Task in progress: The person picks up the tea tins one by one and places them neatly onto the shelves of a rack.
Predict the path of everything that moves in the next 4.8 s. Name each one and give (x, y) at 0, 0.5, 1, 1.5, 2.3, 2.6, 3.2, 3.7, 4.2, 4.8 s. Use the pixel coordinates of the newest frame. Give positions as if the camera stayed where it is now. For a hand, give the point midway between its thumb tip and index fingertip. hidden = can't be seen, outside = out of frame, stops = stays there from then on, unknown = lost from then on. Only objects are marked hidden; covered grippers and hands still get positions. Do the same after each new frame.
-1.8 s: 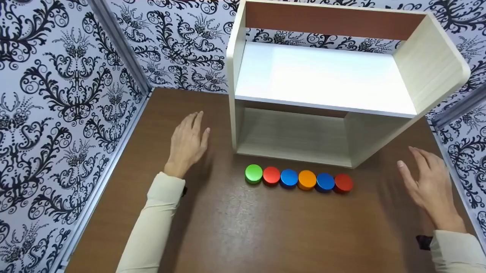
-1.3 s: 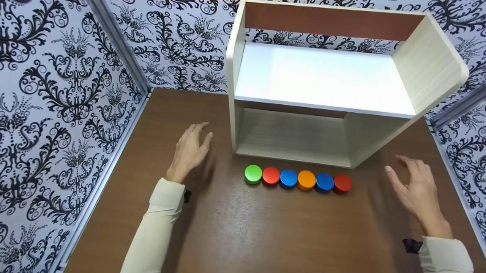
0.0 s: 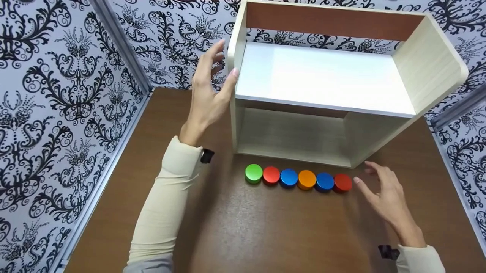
left hand: (231, 58) (239, 49) stops
right hand: (362, 174) (359, 177) (359, 178) (360, 178) (357, 184) (355, 189) (350, 191) (347, 189) (342, 186) (339, 186)

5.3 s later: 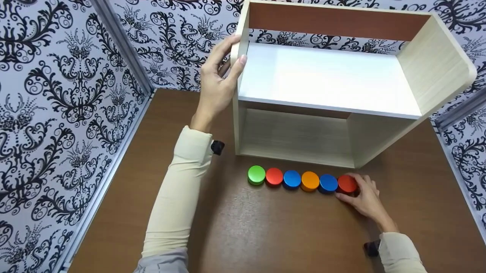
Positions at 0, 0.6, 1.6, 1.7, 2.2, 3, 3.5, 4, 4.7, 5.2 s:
red round tea tin: (346, 184) (348, 185) (351, 184) (352, 184) (357, 178) (361, 162) (358, 150) (356, 134) (347, 109) (340, 94)
right hand: (342, 188) (342, 187) (348, 187) (348, 187) (350, 181) (353, 164) (349, 153) (347, 138) (339, 114) (331, 99)

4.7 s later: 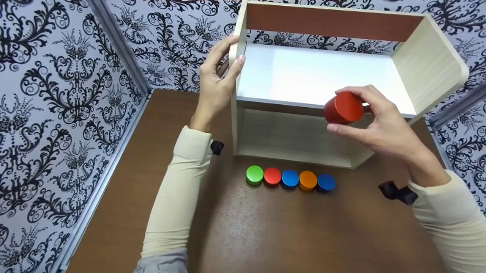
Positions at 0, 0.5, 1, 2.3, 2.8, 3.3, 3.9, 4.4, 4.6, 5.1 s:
red round tea tin: (344, 108) (337, 93) (327, 83) (291, 77) (282, 78) (277, 78) (274, 76) stops
right hand: (336, 113) (328, 99) (320, 88) (285, 83) (277, 84) (274, 83) (272, 80) stops

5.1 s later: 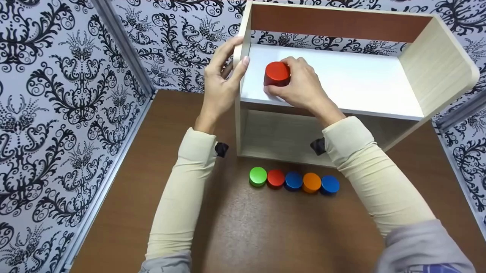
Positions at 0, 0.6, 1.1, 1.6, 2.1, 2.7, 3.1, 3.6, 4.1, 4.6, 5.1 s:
right hand: (275, 79) (274, 79) (275, 77) (281, 79) (293, 82) (311, 93) (323, 101) (337, 117) (343, 130) (340, 144) (341, 158)

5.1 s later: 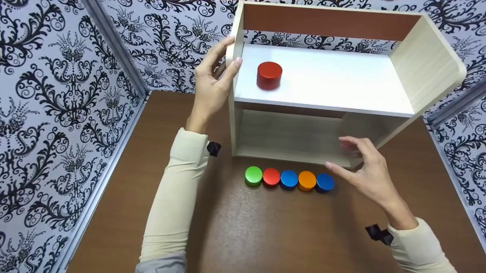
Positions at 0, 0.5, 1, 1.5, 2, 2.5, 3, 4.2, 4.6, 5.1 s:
right hand: (335, 156) (337, 164) (339, 171) (339, 178) (339, 184) (340, 189) (337, 192) (329, 187) (325, 186) (320, 185)

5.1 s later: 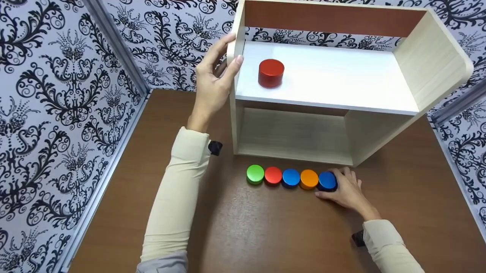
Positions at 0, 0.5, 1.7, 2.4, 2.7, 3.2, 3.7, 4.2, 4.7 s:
blue round tea tin: (327, 181) (325, 182) (330, 183) (336, 177) (337, 173) (337, 166) (338, 158) (340, 148) (343, 131)
right hand: (323, 184) (321, 185) (326, 185) (331, 179) (330, 176) (330, 170) (331, 162) (331, 152) (333, 136)

